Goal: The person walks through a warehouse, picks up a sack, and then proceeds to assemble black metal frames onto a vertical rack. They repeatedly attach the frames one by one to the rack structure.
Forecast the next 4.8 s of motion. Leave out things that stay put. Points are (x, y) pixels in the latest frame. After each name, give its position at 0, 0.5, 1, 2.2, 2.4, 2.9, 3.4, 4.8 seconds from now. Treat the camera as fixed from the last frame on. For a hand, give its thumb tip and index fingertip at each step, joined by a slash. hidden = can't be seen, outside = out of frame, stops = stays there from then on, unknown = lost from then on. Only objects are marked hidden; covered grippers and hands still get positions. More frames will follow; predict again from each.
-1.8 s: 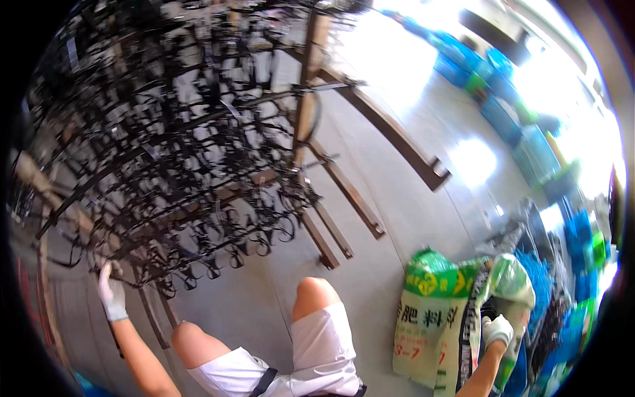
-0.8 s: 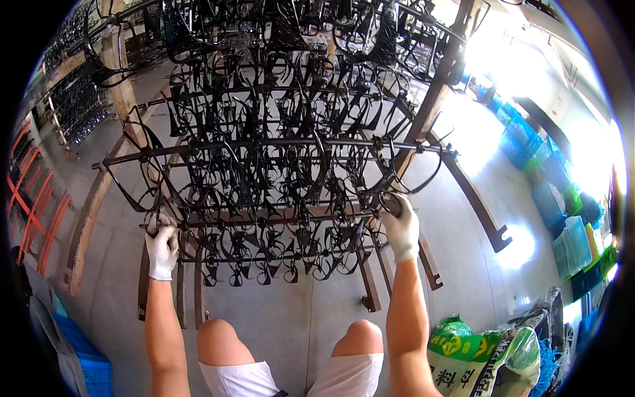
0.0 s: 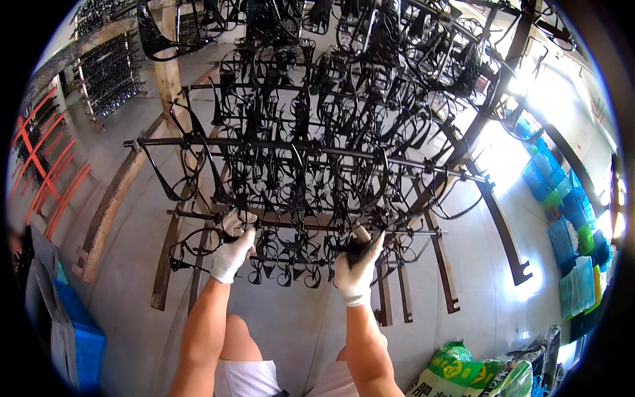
bunch of black eyeglass frames: (361, 243) (353, 218) (346, 251) (451, 295) (454, 276) (459, 258) (413, 262) (345, 270)
bunch of black eyeglass frames: (206, 243) (255, 256) (249, 303) (176, 227) (170, 222) (173, 229) (171, 258) (224, 265)
left hand: (249, 233)/(248, 218) (307, 229)/(300, 215) (289, 266)/(289, 248) (221, 239)/(209, 217) (212, 220)/(205, 214) (217, 237)/(209, 222) (216, 243)/(202, 220) (276, 245)/(268, 228)
right hand: (343, 258)/(382, 230) (338, 231)/(384, 203) (326, 251)/(345, 231) (413, 267)/(446, 249) (418, 250)/(445, 232) (429, 234)/(444, 220) (384, 242)/(410, 217) (300, 246)/(329, 222)

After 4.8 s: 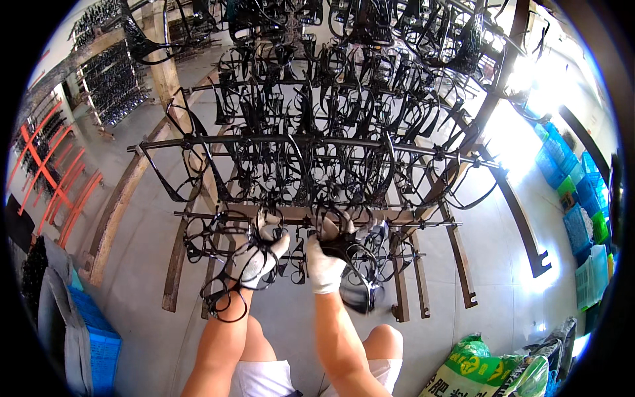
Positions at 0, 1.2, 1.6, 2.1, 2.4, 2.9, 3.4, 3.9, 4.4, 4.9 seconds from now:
bunch of black eyeglass frames: (355, 263) outside hidden hidden hidden hidden hidden hidden hidden hidden
bunch of black eyeglass frames: hidden hidden hidden (402, 248) (378, 264) (361, 283) (352, 285) (329, 277) (338, 301) (361, 323)
bunch of black eyeglass frames: hidden hidden (246, 243) (238, 246) (238, 254) (269, 251) (272, 251) (274, 253) (259, 298) hidden
left hand: (283, 240)/(274, 223) (225, 248)/(210, 238) (240, 255)/(227, 234) (246, 260)/(245, 248) (243, 267)/(233, 252) (284, 271)/(275, 256) (286, 264)/(281, 257) (287, 268)/(283, 261) (293, 317)/(295, 305) (317, 366)/(326, 356)
right hand: (308, 240)/(337, 213) outside (408, 284)/(422, 273) (400, 253)/(398, 252) (366, 273)/(382, 252) (346, 287)/(361, 265) (326, 283)/(337, 265) (299, 271)/(320, 245) (315, 320)/(324, 300) (355, 360)/(350, 351)

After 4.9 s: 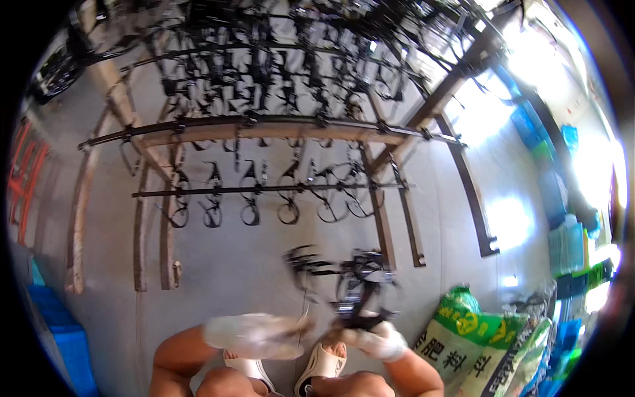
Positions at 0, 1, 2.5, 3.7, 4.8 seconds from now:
bunch of black eyeglass frames: hidden (159, 188) (214, 237) hidden hidden
left hand: (292, 349)/(302, 331) (142, 194)/(150, 184) (261, 223)/(243, 191) (292, 202)/(304, 188) (469, 344)/(489, 325)
right hand: (344, 339)/(336, 325) (388, 262)/(403, 237) (292, 201)/(296, 188) outside/(492, 388) (533, 388)/(533, 392)

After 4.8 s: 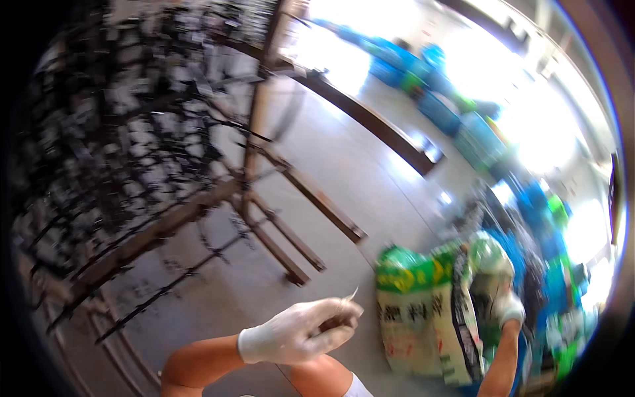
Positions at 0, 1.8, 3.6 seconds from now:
bunch of black eyeglass frames: hidden (193, 103) (487, 294)
right hand: (506, 285)/(511, 285) (182, 131)/(189, 94) (494, 280)/(489, 281)

